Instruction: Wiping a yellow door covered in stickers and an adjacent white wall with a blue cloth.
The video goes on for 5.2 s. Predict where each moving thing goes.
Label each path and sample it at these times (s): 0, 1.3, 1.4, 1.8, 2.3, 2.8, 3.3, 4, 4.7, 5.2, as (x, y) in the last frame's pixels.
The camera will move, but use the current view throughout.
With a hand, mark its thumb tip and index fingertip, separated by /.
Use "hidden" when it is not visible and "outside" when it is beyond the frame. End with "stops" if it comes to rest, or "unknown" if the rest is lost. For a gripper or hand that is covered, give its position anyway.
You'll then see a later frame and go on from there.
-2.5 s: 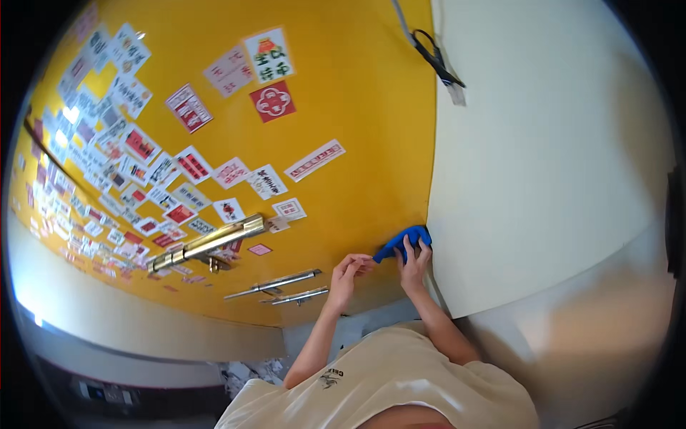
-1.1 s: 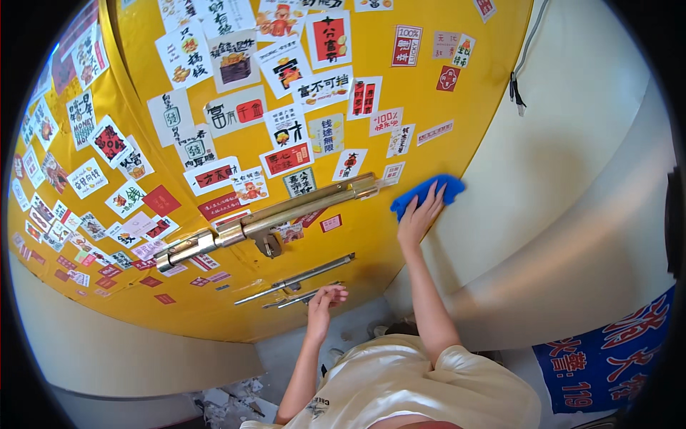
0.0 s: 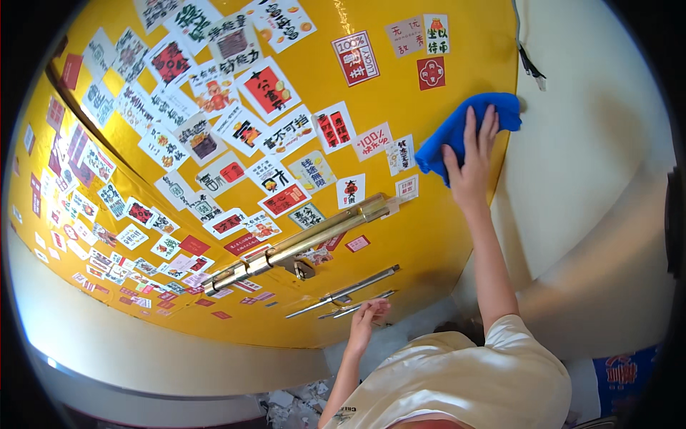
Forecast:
blue cloth: (463, 127) (435, 190) (436, 183) (389, 136) (281, 199) (477, 166) (475, 193) (391, 237) (357, 241) (450, 203)
left hand: (374, 304)/(384, 301) (365, 298)/(372, 293) (361, 302)/(369, 297) (338, 328)/(349, 325) (320, 336)/(332, 331) (325, 329)/(333, 323) (343, 285)/(341, 277) (334, 297)/(332, 288) (279, 352)/(281, 345) (295, 351)/(299, 345)
right hand: (445, 146)/(470, 111) (408, 215)/(438, 182) (409, 206)/(439, 169) (370, 171)/(375, 124) (279, 246)/(258, 217) (464, 166)/(495, 149) (460, 202)/(484, 180) (380, 264)/(380, 238) (347, 263)/(351, 236) (433, 212)/(459, 187)

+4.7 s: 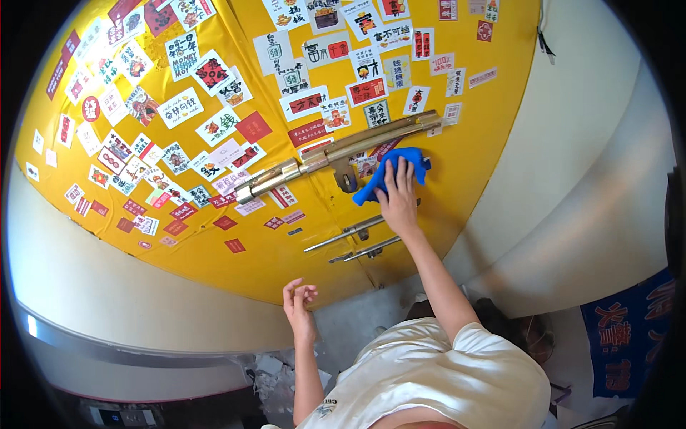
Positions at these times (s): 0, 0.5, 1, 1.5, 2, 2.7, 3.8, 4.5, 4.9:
blue cloth: (391, 167) (471, 146) (489, 157) (494, 114) (335, 107) (287, 122) (434, 163) (398, 175) (480, 149)
left hand: (299, 288)/(300, 281) (313, 288)/(317, 282) (345, 251)/(346, 247) (357, 242)/(361, 236) (308, 272)/(312, 267) (291, 286)/(297, 283) (375, 259)/(380, 256) (323, 298)/(331, 296) (321, 276)/(328, 274)
right hand: (378, 190)/(387, 161) (456, 152)/(479, 132) (478, 163)/(497, 149) (475, 120)/(499, 99) (308, 151)/(315, 107) (272, 150)/(289, 106) (418, 176)/(439, 155) (381, 188)/(394, 165) (467, 148)/(489, 134)

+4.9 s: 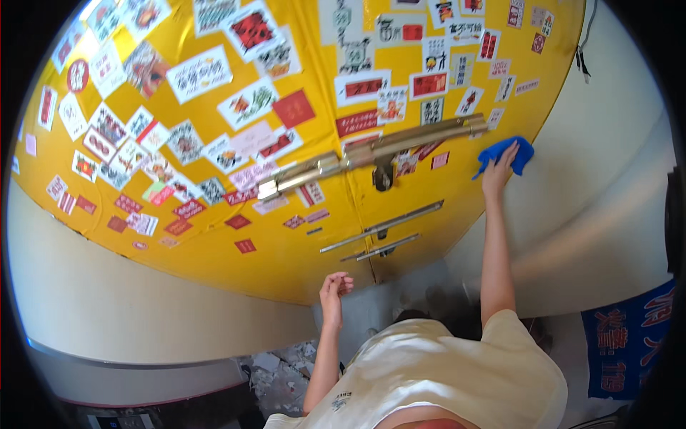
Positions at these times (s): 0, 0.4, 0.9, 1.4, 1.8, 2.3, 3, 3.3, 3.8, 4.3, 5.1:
blue cloth: (505, 153) (500, 175) (437, 192) (341, 205) (236, 229) (203, 259) (209, 250) (209, 205) (254, 126) (274, 110) (154, 197)
left hand: (338, 278)/(345, 275) (368, 268)/(373, 265) (377, 277)/(383, 276) (276, 310)/(284, 307) (258, 319)/(267, 315) (224, 305)/(232, 294) (236, 259)/(213, 246) (241, 224)/(229, 210) (282, 159)/(273, 121) (302, 156)/(320, 117) (185, 201)/(167, 178)
right hand: (493, 150)/(515, 138) (491, 175)/(511, 166) (420, 197)/(447, 182) (324, 216)/(346, 191) (236, 250)/(229, 224) (220, 287)/(191, 263) (246, 271)/(230, 243) (274, 260)/(263, 231) (343, 246)/(334, 216) (397, 219)/(387, 202) (373, 222)/(364, 220)

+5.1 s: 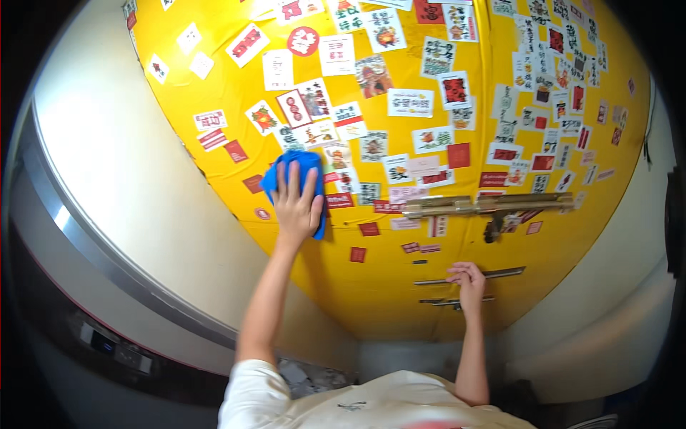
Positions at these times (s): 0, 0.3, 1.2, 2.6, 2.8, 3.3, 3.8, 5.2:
blue cloth: (294, 180) (247, 211) (339, 245) (262, 233) (264, 232) (342, 185) (456, 162) (266, 186)
left hand: (320, 196)/(314, 169) (263, 216)/(243, 197) (360, 249)/(342, 232) (268, 236)/(247, 219) (272, 235)/(248, 218) (374, 197)/(366, 169) (468, 200)/(499, 185) (285, 194)/(279, 170)
right hand: (461, 269)/(454, 266) (422, 287)/(414, 285) (451, 306)/(443, 304) (437, 285)/(429, 282) (420, 283)/(413, 282) (454, 289)/(446, 286) (482, 277)/(475, 275) (418, 292)/(410, 291)

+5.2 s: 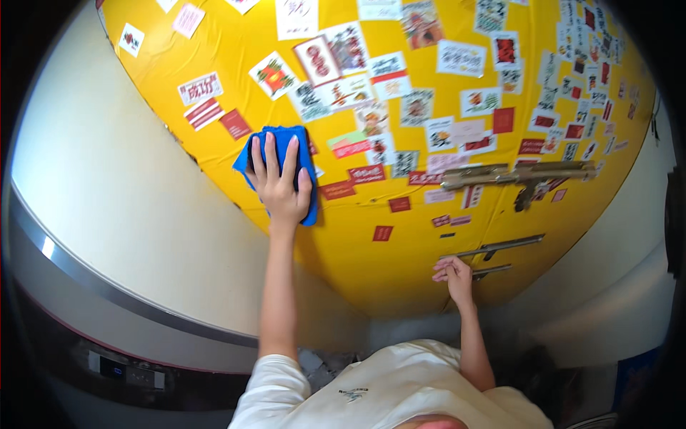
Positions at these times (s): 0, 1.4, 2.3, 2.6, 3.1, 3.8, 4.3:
blue cloth: (279, 161) (471, 232) (523, 225) (522, 225) (522, 225) (506, 221) (534, 224)
left hand: (302, 169)/(294, 141) (480, 228)/(452, 223) (531, 243)/(507, 222) (524, 254)/(510, 226) (489, 308)/(482, 281) (365, 334)/(354, 321) (391, 323)/(378, 310)
right hand: (447, 265)/(438, 264) (515, 263)/(508, 262) (518, 234)/(518, 228) (514, 226)/(533, 224) (510, 229)/(539, 224) (496, 219)/(527, 221) (525, 222)/(555, 219)

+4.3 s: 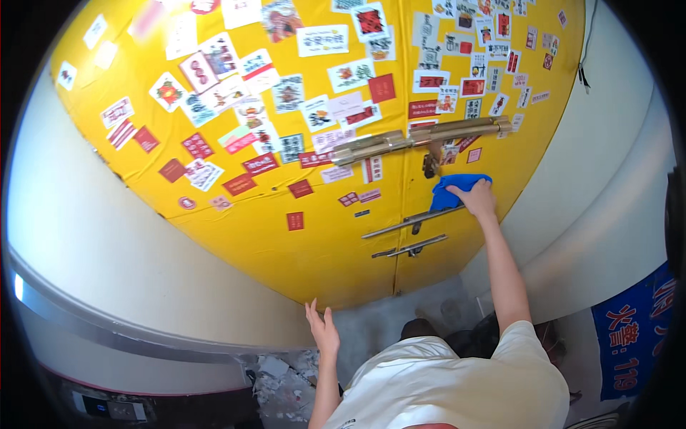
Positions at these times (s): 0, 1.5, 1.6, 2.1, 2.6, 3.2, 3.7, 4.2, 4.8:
blue cloth: (458, 189) (491, 192) (478, 200) (489, 187) (507, 187) (463, 209) (437, 223) (402, 234) (285, 262)
left hand: (328, 310)/(314, 300) (372, 351)/(363, 343) (368, 359)/(359, 352) (348, 346)/(337, 336) (393, 321)/(381, 308) (436, 320)/(426, 304) unknown
right hand: (447, 188)/(480, 180) (478, 207)/(494, 186) (470, 213)/(478, 193) (481, 198)/(497, 178) (495, 196)/(518, 177) (453, 218)/(469, 205) (425, 232)/(441, 216) (392, 238)/(407, 225) (279, 277)/(279, 260)

